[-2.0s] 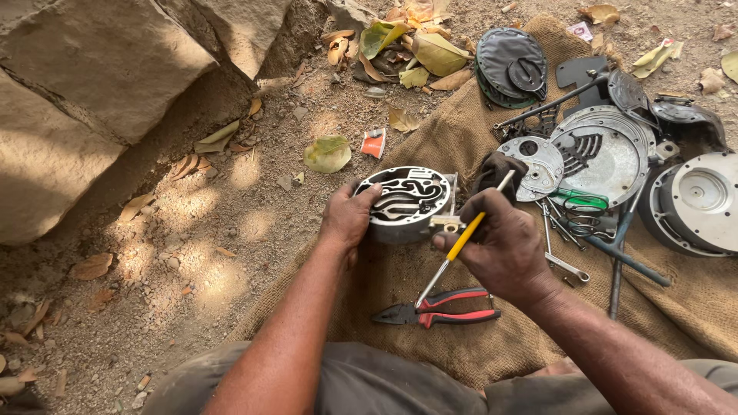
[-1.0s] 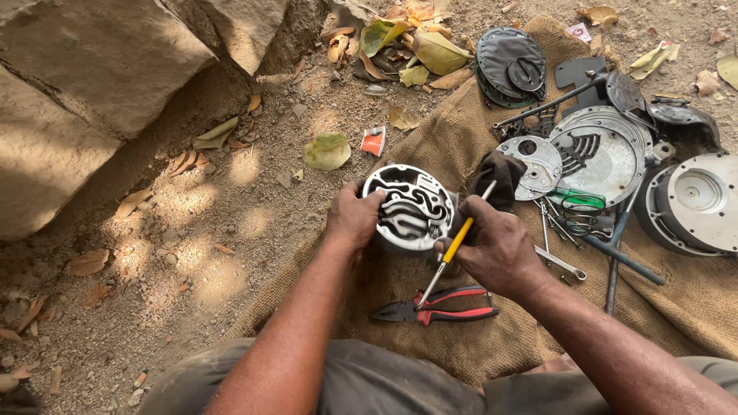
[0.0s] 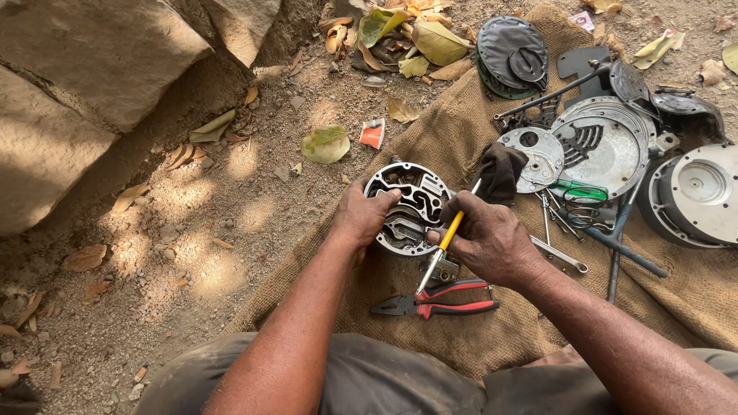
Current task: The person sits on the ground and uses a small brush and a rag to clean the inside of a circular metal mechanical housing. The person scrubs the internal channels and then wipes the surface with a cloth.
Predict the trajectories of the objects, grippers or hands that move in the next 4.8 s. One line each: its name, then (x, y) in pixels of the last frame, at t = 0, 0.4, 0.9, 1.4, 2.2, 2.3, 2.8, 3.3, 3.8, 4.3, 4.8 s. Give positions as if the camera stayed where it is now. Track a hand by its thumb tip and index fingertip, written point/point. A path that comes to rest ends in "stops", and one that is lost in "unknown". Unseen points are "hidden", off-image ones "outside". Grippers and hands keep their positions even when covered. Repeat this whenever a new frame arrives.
small yellow-handled brush: (451, 231) (449, 233) (443, 240) (446, 232) (501, 189) (496, 193) (479, 211) (476, 238) (481, 229) (482, 222) (487, 214)
left hand: (396, 192)/(380, 182) (397, 193)/(374, 182) (396, 193)/(378, 181) (397, 190)/(376, 177) (389, 185)/(368, 179) stops
right hand: (431, 240)/(451, 220) (430, 241)/(445, 223) (426, 249)/(442, 228) (428, 235)/(440, 228) (472, 198)/(465, 201) (464, 204)/(459, 201) (451, 228)/(450, 222) (456, 241)/(456, 236) (453, 236)/(457, 231) (451, 235)/(459, 231) (453, 228)/(458, 227)

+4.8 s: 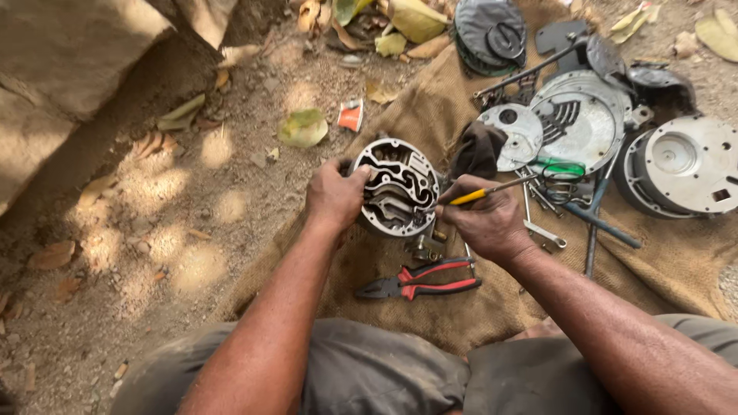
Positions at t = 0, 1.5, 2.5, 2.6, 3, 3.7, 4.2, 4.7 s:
small yellow-handled brush: (469, 197) (458, 200) (450, 201) (451, 200) (442, 203) (449, 192) (459, 190) (433, 209)
left hand: (367, 171)/(351, 167) (369, 169)/(351, 165) (393, 218)/(333, 170) (396, 244)/(334, 175) (399, 249)/(334, 178) (405, 240)/(333, 172) stops
right hand: (437, 212)/(441, 211) (434, 217)/(441, 214) (427, 218)/(430, 213) (429, 214)/(432, 209) (425, 219)/(426, 210) (426, 209)/(432, 205) (430, 207)/(429, 203) (408, 218)/(414, 213)

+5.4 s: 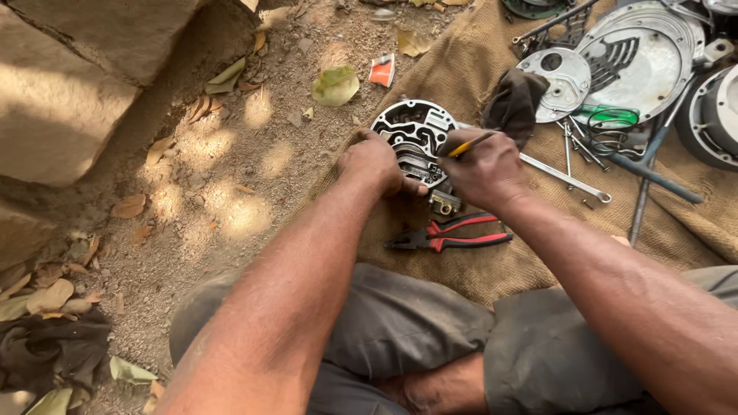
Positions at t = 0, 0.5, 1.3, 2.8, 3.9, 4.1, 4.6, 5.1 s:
small yellow-handled brush: (461, 149) (472, 138) (499, 105) (495, 109) (488, 159) (500, 152) (479, 158) (494, 150)
right hand: (444, 156)/(448, 154) (446, 156)/(448, 154) (465, 125)/(465, 119) (474, 123)/(472, 127) (472, 152)/(474, 148) (479, 150)/(475, 145) (469, 152)/(473, 147) (465, 145)/(467, 139)

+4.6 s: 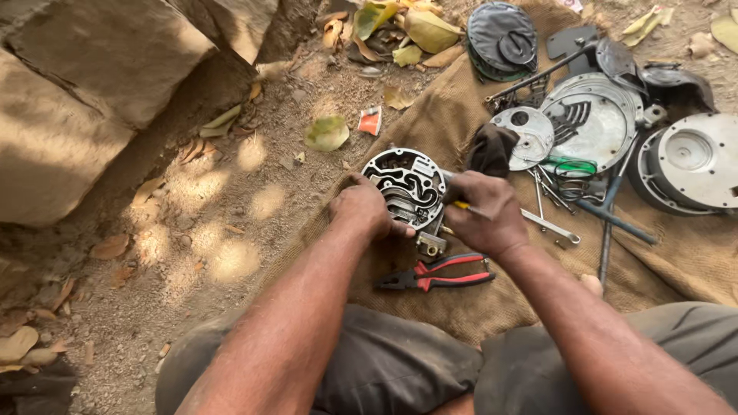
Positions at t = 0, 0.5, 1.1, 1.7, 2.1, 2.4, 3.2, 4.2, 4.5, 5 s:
small yellow-handled brush: (464, 206) (477, 199) (464, 196) (438, 234) (444, 228) (433, 243) (449, 214) (434, 227) (425, 245) (452, 206)
right hand: (455, 200)/(458, 196) (451, 194)/(453, 188) (454, 201)/(451, 196) (434, 223)/(437, 212) (441, 221)/(438, 211) (442, 226)/(432, 213) (440, 212)/(442, 205) (432, 222)/(438, 217) (431, 218)/(434, 217) (435, 206)/(434, 197)

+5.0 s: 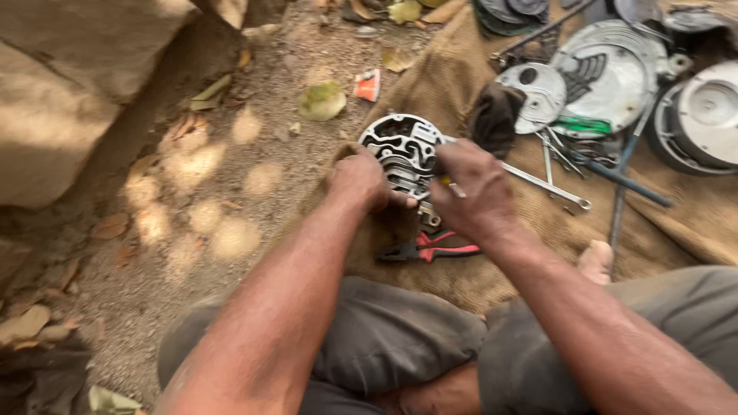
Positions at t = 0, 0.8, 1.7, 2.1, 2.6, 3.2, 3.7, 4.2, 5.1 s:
circular metal housing with internal channels: (401, 157) (405, 160) (400, 157) (403, 160) (399, 159) (401, 160) (400, 161) (400, 160) (410, 169)
small yellow-handled brush: (446, 182) (444, 190) (416, 213) (432, 197) (487, 148) (466, 159) (478, 157) (477, 152) (656, 105)
left hand: (408, 208)/(338, 143) (405, 210)/(338, 147) (406, 201)/(340, 142) (401, 204)/(341, 144) (413, 208)/(341, 141) (413, 208)/(342, 142) (414, 207)/(341, 142) (411, 208)/(336, 141) (429, 235)/(373, 198)
right hand: (429, 183)/(427, 173) (421, 195)/(421, 176) (415, 210)/(415, 205) (416, 194)/(416, 191) (450, 156)/(456, 148) (445, 175)/(446, 171) (449, 165)/(455, 160) (441, 164)/(449, 161) (585, 144)/(594, 132)

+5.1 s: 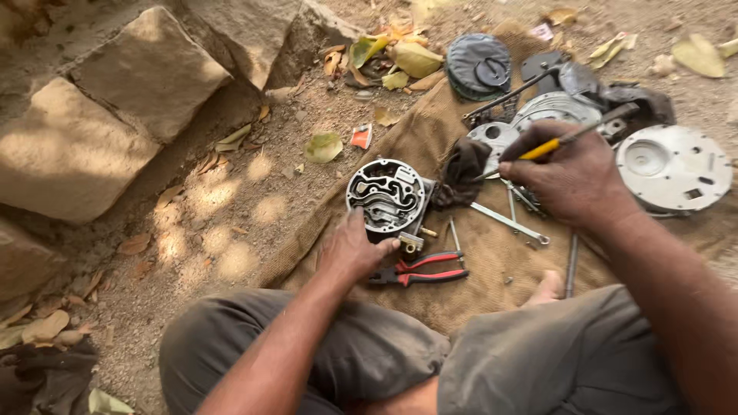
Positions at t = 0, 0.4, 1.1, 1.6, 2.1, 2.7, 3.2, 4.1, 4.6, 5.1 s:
circular metal housing with internal channels: (386, 197) (388, 198) (388, 198) (378, 188) (373, 187) (370, 192) (376, 186) (374, 193) stops
small yellow-handled brush: (542, 149) (606, 104) (453, 203) (370, 186) (364, 181) (362, 178) (361, 187) (349, 195) (349, 185) (348, 185)
red and black pliers: (413, 271) (416, 272) (440, 299) stops
left hand: (396, 250)/(354, 219) (416, 310)/(394, 275) (337, 201)/(334, 205) (340, 216)/(338, 210) (350, 221)/(338, 219) (350, 218)/(339, 215) (349, 220)/(336, 218) (348, 217)/(339, 220) (348, 218)/(340, 220) (350, 213)/(341, 215)
right hand: (499, 175)/(505, 167) (540, 109)/(555, 97) (425, 215)/(431, 221) (351, 196)/(350, 191) (343, 192)/(347, 188) (346, 191)/(348, 185) (349, 194)/(346, 189) (346, 202)/(339, 202) (341, 194)/(338, 193) (349, 199)/(341, 196)

